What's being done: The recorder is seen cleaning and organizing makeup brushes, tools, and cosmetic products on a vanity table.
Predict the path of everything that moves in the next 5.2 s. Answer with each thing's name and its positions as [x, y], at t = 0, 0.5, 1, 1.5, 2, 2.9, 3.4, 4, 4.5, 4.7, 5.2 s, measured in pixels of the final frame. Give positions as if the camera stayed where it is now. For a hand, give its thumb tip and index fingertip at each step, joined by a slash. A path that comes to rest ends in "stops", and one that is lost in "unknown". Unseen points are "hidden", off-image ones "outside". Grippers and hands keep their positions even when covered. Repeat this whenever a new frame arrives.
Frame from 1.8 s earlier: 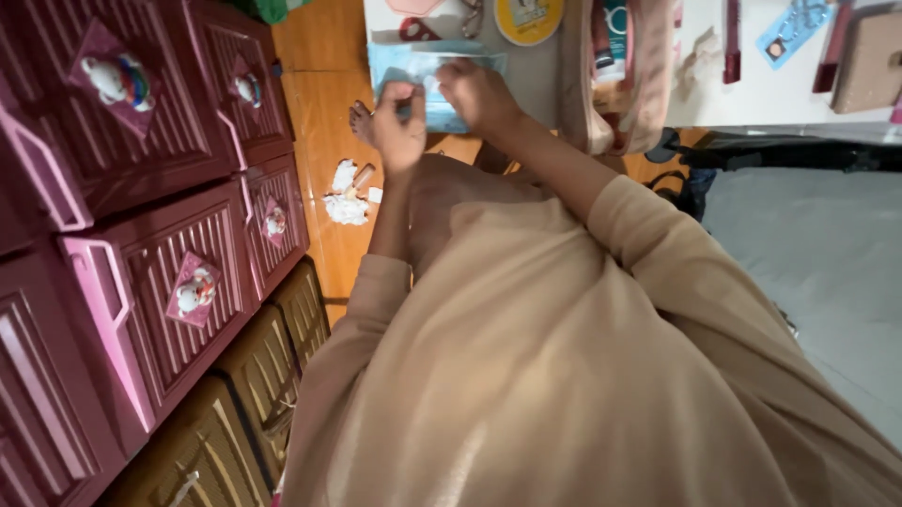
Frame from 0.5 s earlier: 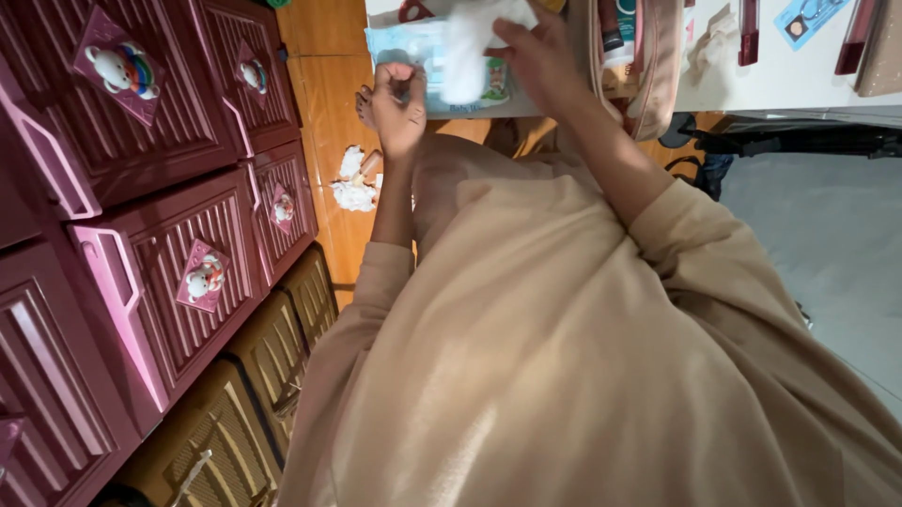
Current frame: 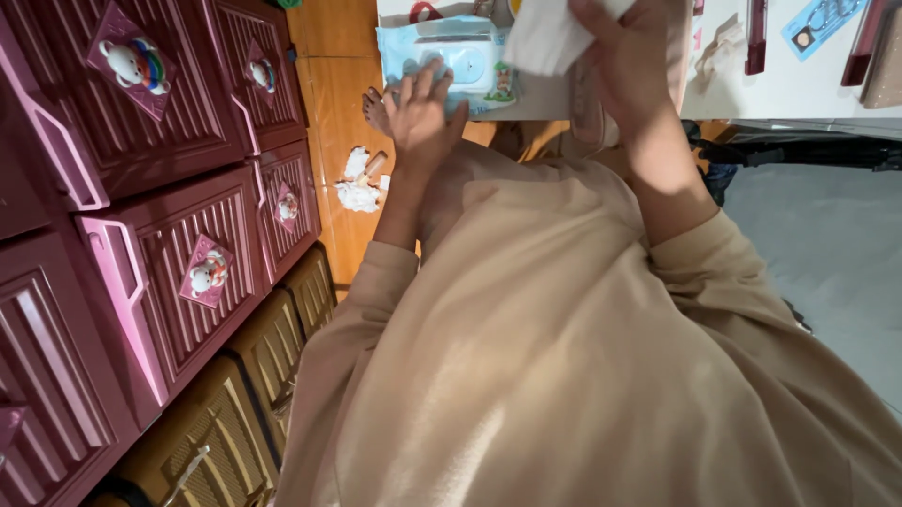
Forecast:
blue baby wipes pack: [448, 65] [445, 69] [400, 52] stops
white wet wipe: [550, 34] [552, 40] [496, 57] [490, 57] [461, 63] [472, 59] [486, 43] [486, 31] [491, 21] [489, 25] [494, 59]
left hand: [461, 99]/[448, 73] [458, 92]/[451, 76] [466, 73]/[458, 70] [453, 67]/[449, 71] [428, 76]/[437, 93] [432, 71]/[445, 50] [464, 71]/[446, 48] [500, 75]/[477, 59] [497, 69]/[486, 48] [500, 67]/[488, 54] [432, 61]/[443, 51]
right hand: outside [574, 19]/outside [516, 45]/[526, 14] [511, 50]/[524, 21] [479, 79]/[484, 50] [515, 41]/[508, 25] [508, 47]/[492, 20] [526, 46]/[500, 56] [530, 48]/[496, 52] [526, 54]/[496, 60] [555, 32]/[519, 29]

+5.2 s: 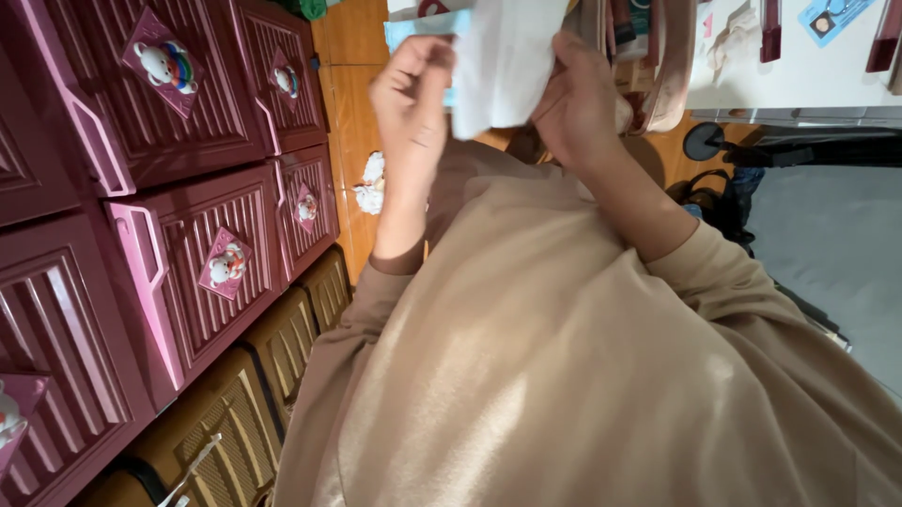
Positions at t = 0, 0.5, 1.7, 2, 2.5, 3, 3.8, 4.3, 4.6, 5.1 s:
white wet wipe: [505, 63] [464, 58] [179, 71] [271, 63] [471, 36] [581, 49] [760, 70] [797, 66] [855, 80] [769, 116]
white wet wipe piece: hidden hidden [557, 35] [471, 59] stops
left hand: [446, 65]/[456, 56] [341, 52]/[362, 35] [173, 80]/[118, 57] [244, 77]/[183, 48] [449, 87]/outside [715, 99]/outside [770, 14]/outside [808, 80]/[808, 24] [794, 89]/[816, 37] [747, 106]/[752, 75]
right hand: [564, 37]/[529, 34] [580, 31]/[545, 20] [610, 21]/[584, 0] [487, 64]/[484, 24] [544, 33]/outside [723, 30]/outside [748, 124]/[784, 56] [797, 113]/[843, 32] [840, 120]/[890, 53] [734, 188]/[782, 115]

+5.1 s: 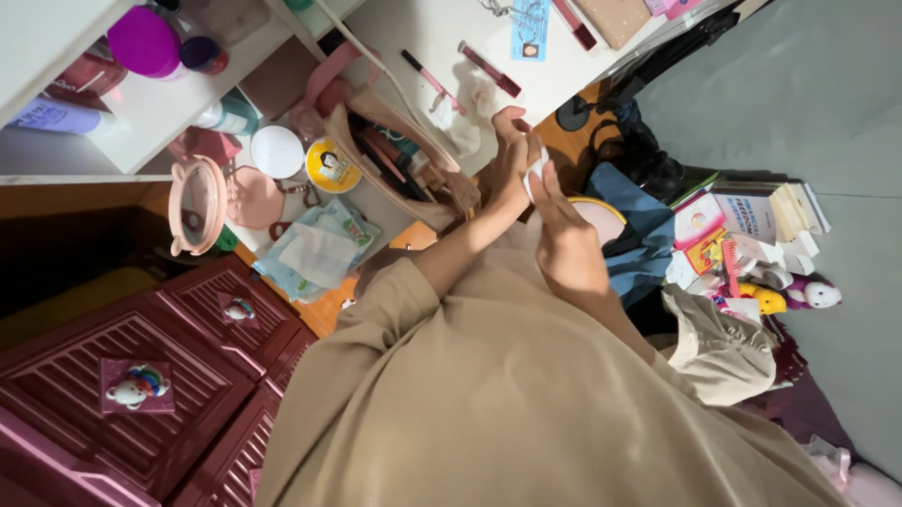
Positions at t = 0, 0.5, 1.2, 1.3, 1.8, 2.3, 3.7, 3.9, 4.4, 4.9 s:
white wet wipe: [534, 172] [542, 135] [514, 149] [515, 147] [558, 121] [529, 176] [537, 127] [537, 150] [567, 160] [597, 127]
pink makeup pencil with black cap: [431, 82] [431, 82] [431, 82] [431, 82] [431, 82] [431, 82] [431, 82] [431, 82] [474, 95] [494, 58]
left hand: [533, 137]/[518, 115] [531, 119]/[513, 95] [529, 118]/[511, 94] [525, 121]/[509, 99] [541, 108]/[522, 87] [509, 105]/[502, 86] [511, 87]/[514, 74] [515, 90]/[508, 72] [448, 39]/[447, 39] [491, 38]/[490, 36]
right hand: [557, 226]/[538, 171] [545, 194]/[537, 143] [530, 190]/[519, 142] [528, 205]/[511, 159] [582, 159]/[572, 117] [544, 207]/[534, 170] [545, 168]/[539, 124] [540, 202]/[528, 164] [598, 163]/[582, 147] [617, 143]/[608, 125]

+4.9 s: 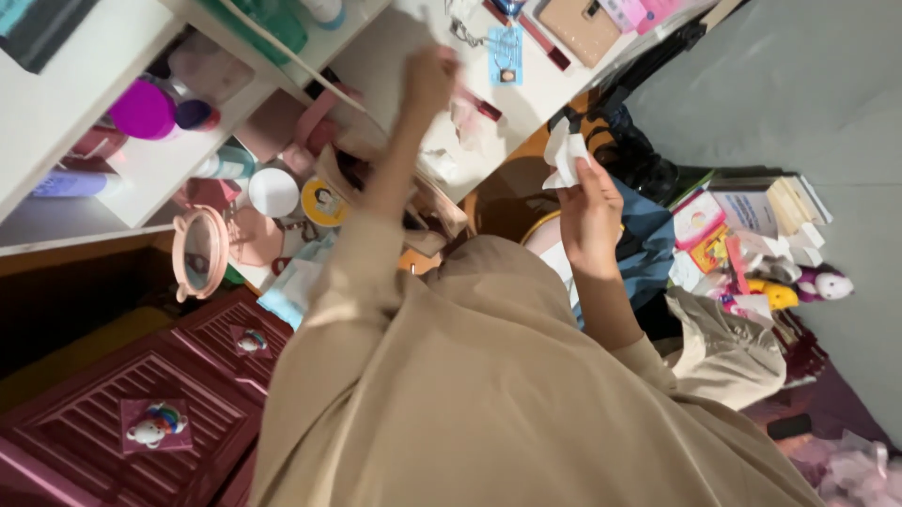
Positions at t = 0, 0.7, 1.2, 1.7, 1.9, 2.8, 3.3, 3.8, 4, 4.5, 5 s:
white wet wipe: [564, 155] [528, 195] [524, 182] [527, 213] [524, 209] [546, 220] [537, 215] [539, 227] [551, 210] [545, 186] [536, 180]
pink makeup pencil with black cap: [462, 96] [530, 129] [531, 146] [531, 161] [528, 165] [508, 151] [530, 162] [526, 159] [543, 147] [553, 162] [535, 169]
left hand: [461, 75]/[460, 73] [531, 123]/[525, 115] [532, 135]/[531, 135] [530, 139]/[530, 135] [527, 147]/[526, 142] [502, 126]/[507, 126] [531, 149]/[531, 142] [524, 138]/[538, 124] [534, 170]/[547, 157] [540, 190]/[524, 182] [529, 204]/[517, 194]
right hand: [584, 169]/[575, 153] [535, 175]/[531, 166] [537, 161]/[523, 168] [537, 194]/[525, 203] [535, 186]/[522, 201] [565, 206]/[541, 206] [535, 207]/[536, 186] [547, 210]/[525, 224] [569, 188]/[546, 188] [555, 188]/[527, 176] [548, 176]/[521, 181]

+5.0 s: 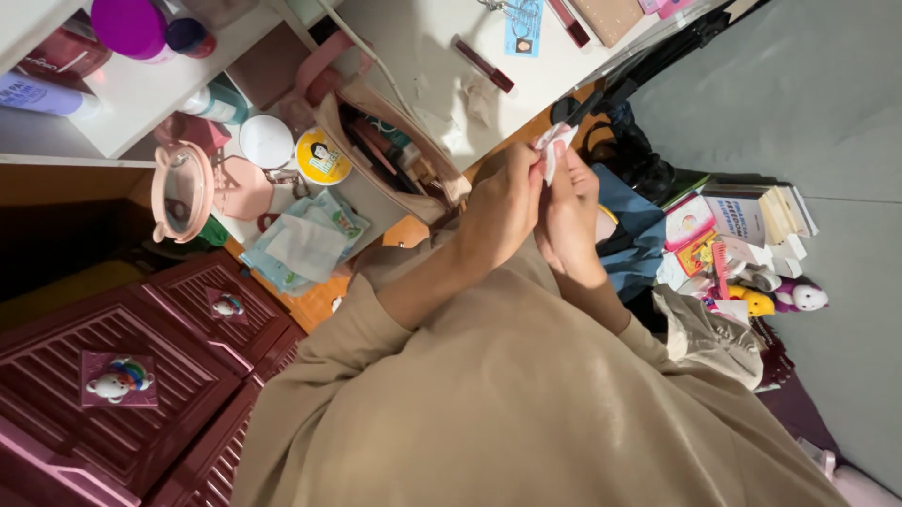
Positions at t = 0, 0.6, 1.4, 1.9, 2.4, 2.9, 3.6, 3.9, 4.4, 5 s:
white wet wipe: [552, 146] [567, 126] [540, 142] [610, 96] [559, 147] [593, 117] [544, 162] [594, 131] [531, 159] [510, 169]
pink makeup pencil with black cap: [552, 135] [538, 148] [531, 164] [530, 166] [536, 176] [542, 177] [525, 185] [551, 170] [554, 124] [521, 135]
left hand: [544, 169]/[533, 158] [526, 166]/[513, 158] [528, 185]/[522, 167] [527, 183]/[525, 163] [530, 187]/[532, 162] [531, 188]/[544, 175] [531, 186]/[525, 171] [531, 203]/[524, 190] [521, 197]/[516, 193] [515, 204]/[508, 207]
right hand: [565, 143]/[537, 146] [574, 117]/[549, 124] [560, 117]/[527, 154] [650, 85]/[598, 76] [557, 155]/[538, 162] [607, 118]/[565, 111] [557, 163]/[547, 152] [608, 133]/[587, 134] [547, 157]/[532, 153] [527, 160]/[511, 165]

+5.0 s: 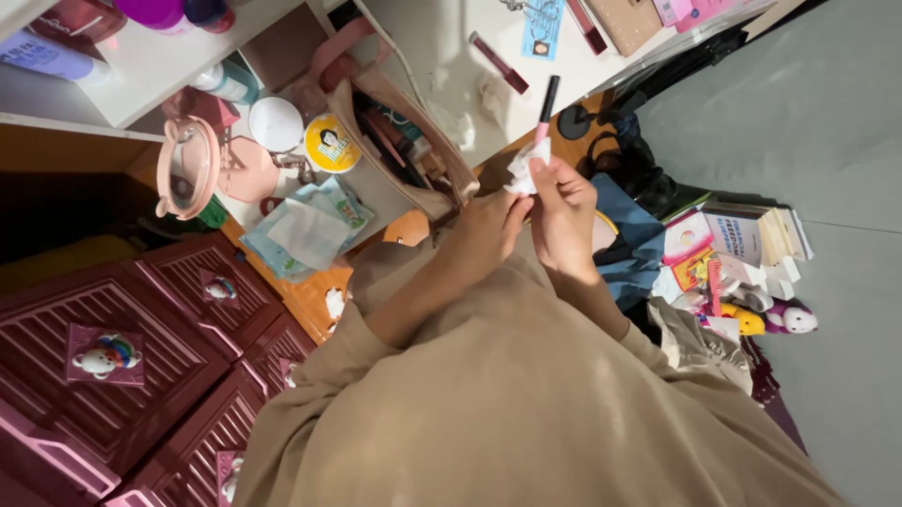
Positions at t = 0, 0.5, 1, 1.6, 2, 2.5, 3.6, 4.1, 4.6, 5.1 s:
white wet wipe: [527, 168] [523, 179] [505, 155] [472, 91] [501, 121] [498, 161] [514, 203] [519, 193] [544, 133] [507, 153]
pink makeup pencil with black cap: [541, 134] [525, 138] [395, 101] [402, 138] [476, 112] [504, 120] [508, 128] [525, 144] [515, 124] [498, 144]
left hand: [530, 202]/[522, 205] [530, 116]/[536, 112] [367, 73]/[379, 59] [387, 115]/[386, 103] [478, 108]/[473, 102] [510, 120]/[502, 110] [501, 98]/[520, 96] [521, 123]/[538, 123] [508, 131]/[514, 110] [504, 165]/[492, 158]
right hand: [545, 159]/[529, 163] [529, 175]/[515, 172] [502, 155]/[502, 141] [477, 118]/[475, 108] [501, 134]/[500, 101] [497, 141]/[498, 130] [514, 198]/[517, 198] [513, 174]/[510, 170] [574, 127]/[543, 125] [517, 138]/[500, 143]

